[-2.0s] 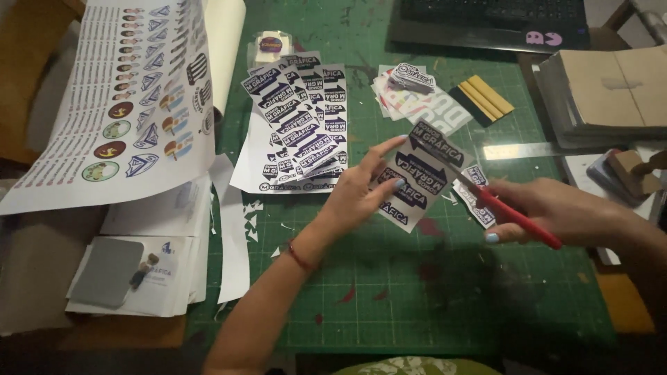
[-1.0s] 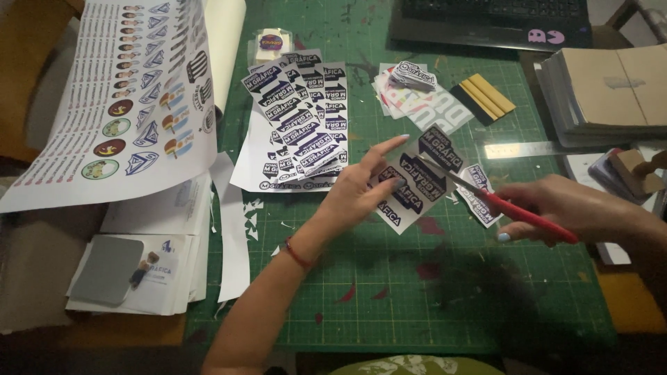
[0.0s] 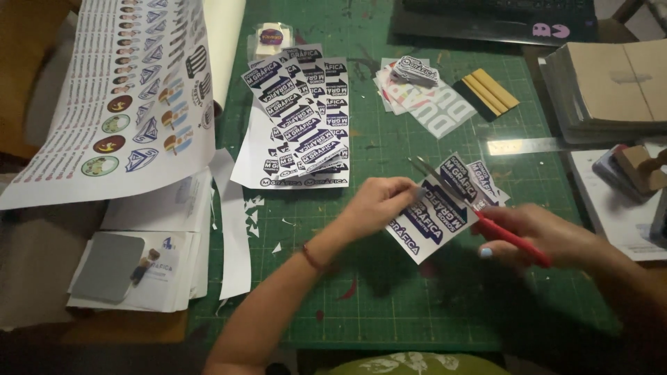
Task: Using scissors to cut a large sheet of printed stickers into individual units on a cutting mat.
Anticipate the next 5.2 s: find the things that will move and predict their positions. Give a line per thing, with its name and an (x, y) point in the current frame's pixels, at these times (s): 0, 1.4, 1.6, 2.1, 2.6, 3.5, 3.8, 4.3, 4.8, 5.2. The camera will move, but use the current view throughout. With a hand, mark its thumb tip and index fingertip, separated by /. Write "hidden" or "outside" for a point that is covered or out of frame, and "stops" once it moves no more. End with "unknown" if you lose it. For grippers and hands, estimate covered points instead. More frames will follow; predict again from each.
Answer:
red-handled scissors: (484, 219) (508, 244) (508, 244) (498, 243) (497, 222) (477, 209) (473, 209) (466, 206) (469, 219) (481, 220)
short strip of logo stickers: (429, 217) (418, 180) (418, 178) (431, 190) (418, 171) (416, 175) (422, 185) (420, 189) (429, 218) (441, 215)
left hand: (420, 195)/(423, 207) (398, 170)/(400, 181) (399, 168)/(404, 178) (408, 178)/(414, 188) (398, 169)/(404, 178) (400, 174)/(400, 185) (405, 180)/(407, 190) (407, 182)/(410, 191) (418, 205)/(421, 209) (425, 205)/(419, 214)
right hand: (483, 248)/(467, 229) (509, 269)/(494, 245) (506, 270)/(492, 246) (492, 265)/(483, 250) (494, 248)/(476, 228) (474, 235)/(462, 215) (474, 235)/(457, 215) (467, 235)/(452, 218) (476, 248)/(461, 234) (485, 246)/(476, 235)

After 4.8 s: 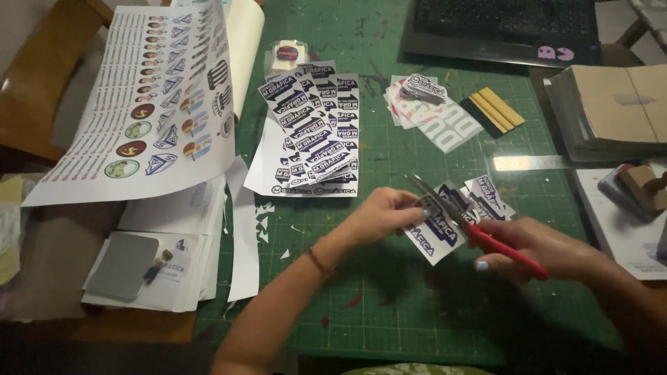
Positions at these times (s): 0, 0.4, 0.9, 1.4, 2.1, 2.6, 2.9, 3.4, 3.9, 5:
red-handled scissors: (475, 231) (487, 233) (493, 227) (476, 221) (474, 223) (471, 224) (471, 224) (469, 232) (494, 240) (516, 242)
short strip of logo stickers: (436, 229) (448, 226) (415, 167) (420, 178) (425, 181) (432, 192) (433, 196) (443, 215) (468, 223) (401, 186)
left hand: (425, 216)/(428, 220) (432, 216)/(426, 225) (394, 174)/(400, 181) (401, 174)/(399, 185) (400, 176)/(404, 189) (412, 188)/(413, 200) (414, 190)/(415, 203) (427, 200)/(430, 210) (452, 205)/(445, 224) (497, 355)/(457, 338)
right hand: (482, 260)/(467, 247) (491, 259)/(482, 249) (491, 253)/(478, 243) (476, 252)/(462, 230) (478, 252)/(466, 234) (472, 252)/(460, 237) (473, 253)/(462, 238) (470, 259)/(452, 242) (488, 264)/(480, 261) (508, 275)/(489, 261)

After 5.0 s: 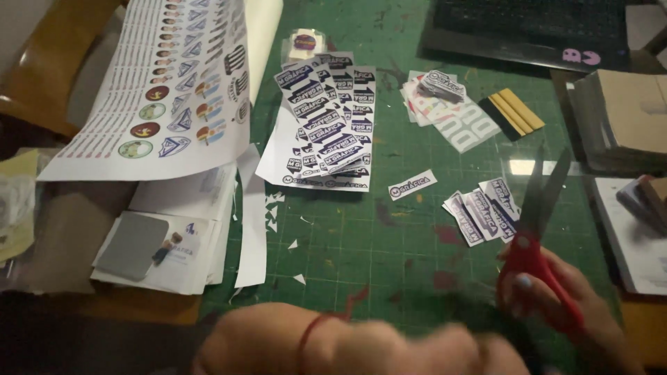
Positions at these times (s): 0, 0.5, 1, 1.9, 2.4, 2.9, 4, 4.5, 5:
red-handled scissors: (529, 248) (525, 245) (525, 250) (520, 255) (520, 253) (519, 252) (570, 199) (531, 231) (495, 219)
long strip of logo stickers: (321, 118) (321, 118) (321, 118) (318, 114) (322, 115) (322, 114) (442, 216) (400, 189) (394, 199)
right hand: (519, 281)/(499, 265) (515, 279)/(498, 263) (512, 284)/(498, 267) (508, 279)/(493, 265) (507, 284)/(493, 269) (511, 284)/(495, 267) (525, 233)/(523, 200) (519, 261)/(501, 235) (477, 254)/(471, 231)

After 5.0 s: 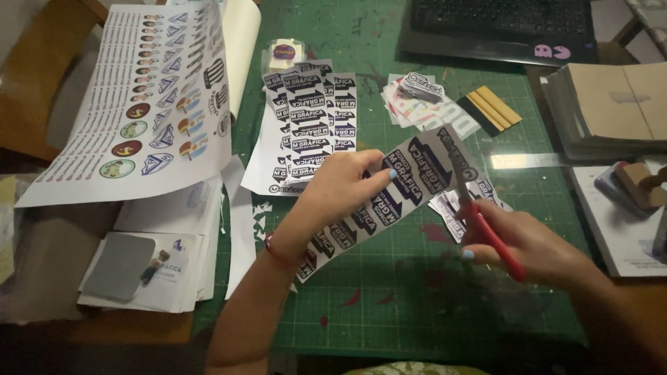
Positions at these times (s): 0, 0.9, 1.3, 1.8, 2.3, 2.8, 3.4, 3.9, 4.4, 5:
red-handled scissors: (477, 215) (478, 215) (478, 220) (463, 214) (475, 207) (459, 221) stops
long strip of logo stickers: (377, 202) (374, 209) (374, 215) (375, 223) (367, 200) (378, 201) (382, 206) (390, 215) stops
left hand: (390, 173)/(381, 187) (387, 178)/(368, 191) (388, 186)/(381, 200) (395, 194)/(385, 202) (385, 164)/(375, 179) (397, 168)/(390, 181) (404, 173)/(393, 189) (410, 182)/(398, 197) (408, 175)/(398, 195) (409, 176)/(399, 197)
right hand: (462, 250)/(456, 228) (472, 245)/(459, 225) (475, 249)/(462, 234) (463, 240)/(448, 231) (479, 236)/(457, 224) (456, 254)/(440, 228) (458, 254)/(446, 234) (462, 253)/(446, 232) (462, 250)/(446, 226) (461, 252)/(446, 232)

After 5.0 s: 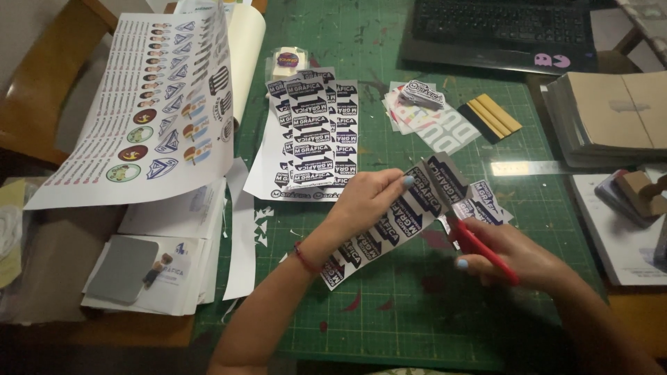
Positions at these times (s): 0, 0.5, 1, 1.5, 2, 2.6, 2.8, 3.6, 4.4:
red-handled scissors: (463, 229) (461, 228) (462, 230) (462, 229) (462, 230) (461, 231) (462, 231) (482, 246) (531, 263)
long strip of logo stickers: (388, 220) (388, 219) (389, 219) (389, 220) (389, 219) (389, 227) (390, 226) (401, 251) (409, 237)
left hand: (409, 184)/(399, 204) (410, 182)/(400, 204) (410, 184)/(401, 206) (412, 185)/(405, 203) (412, 182)/(404, 204) (415, 188)/(409, 206) (413, 187)/(409, 206) (438, 208)/(432, 222) (412, 214)/(405, 232)
right hand: (461, 260)/(446, 239) (461, 259)/(447, 235) (464, 260)/(444, 235) (463, 261)/(444, 239) (463, 261)/(442, 241) (462, 263)/(440, 237) (460, 260)/(441, 239) (478, 277)/(470, 265) (530, 304)/(513, 279)

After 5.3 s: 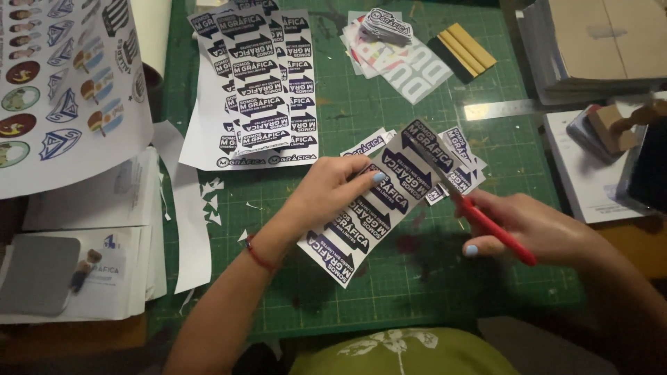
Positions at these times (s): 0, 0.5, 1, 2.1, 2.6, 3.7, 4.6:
red-handled scissors: (469, 207) (472, 209) (469, 215) (469, 199) (487, 210) (455, 210) (449, 210)
long strip of logo stickers: (375, 203) (371, 206) (373, 221) (392, 211) (374, 186) (378, 201) (379, 210)
left hand: (380, 177)/(376, 195) (380, 183)/(381, 195) (388, 197)/(384, 212) (388, 195)/(382, 210) (364, 166)/(366, 179) (378, 180)/(376, 196) (382, 184)/(383, 200)
right hand: (465, 250)/(457, 225) (473, 248)/(463, 228) (473, 249)/(457, 230) (470, 225)/(458, 212) (488, 253)/(468, 233) (452, 243)/(443, 225) (448, 243)/(434, 218)

